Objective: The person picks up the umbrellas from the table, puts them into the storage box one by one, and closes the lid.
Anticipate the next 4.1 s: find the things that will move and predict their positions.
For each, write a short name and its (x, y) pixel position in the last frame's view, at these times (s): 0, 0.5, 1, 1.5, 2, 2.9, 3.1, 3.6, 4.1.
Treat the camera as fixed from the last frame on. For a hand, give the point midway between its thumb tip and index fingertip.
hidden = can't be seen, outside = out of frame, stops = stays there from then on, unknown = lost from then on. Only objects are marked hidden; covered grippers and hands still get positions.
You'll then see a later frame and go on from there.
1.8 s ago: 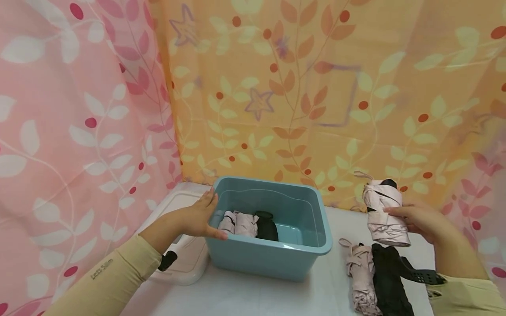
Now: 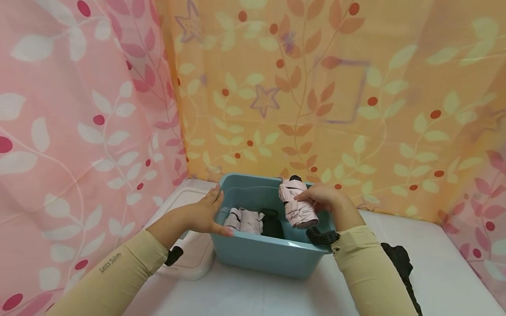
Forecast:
pink umbrella with black trim: (298, 203) (298, 206) (298, 232) stops
loosely folded black umbrella: (400, 266) (400, 266) (400, 266) (400, 266) (400, 266) (400, 266) (400, 266) (400, 266) (400, 282)
right hand: (296, 202) (297, 205) (300, 203) (299, 198) (310, 190) (395, 226) (411, 247) (405, 274) (403, 277)

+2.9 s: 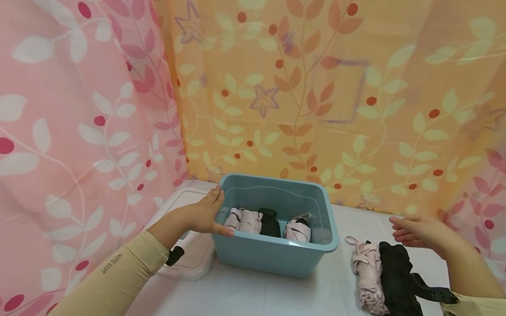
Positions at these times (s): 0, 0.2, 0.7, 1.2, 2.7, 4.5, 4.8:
loosely folded black umbrella: (397, 274) (397, 274) (397, 274) (397, 278) (397, 277) hidden (377, 216)
right hand: (395, 225) (410, 245) (405, 273) (402, 275) (393, 266) unknown

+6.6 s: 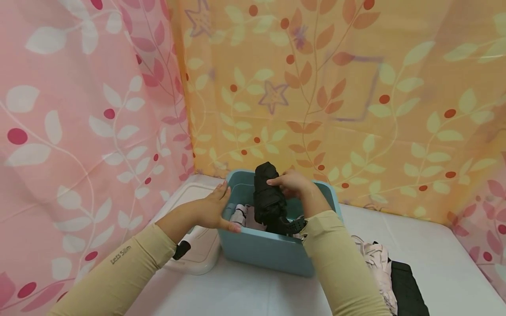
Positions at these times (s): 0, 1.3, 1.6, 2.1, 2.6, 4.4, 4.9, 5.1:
loosely folded black umbrella: (270, 197) (246, 210) stops
right hand: (268, 185) (269, 178) (288, 177) (348, 187) (397, 220) unknown

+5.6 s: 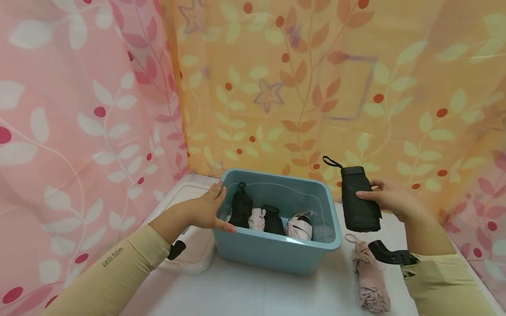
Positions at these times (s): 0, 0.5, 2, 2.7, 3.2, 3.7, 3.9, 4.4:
flat black compact umbrella: (360, 199) (304, 185) (269, 208) (288, 220) stops
right hand: (358, 194) (305, 177) (274, 187) (279, 178) (300, 172) (347, 188) (366, 201) (385, 242)

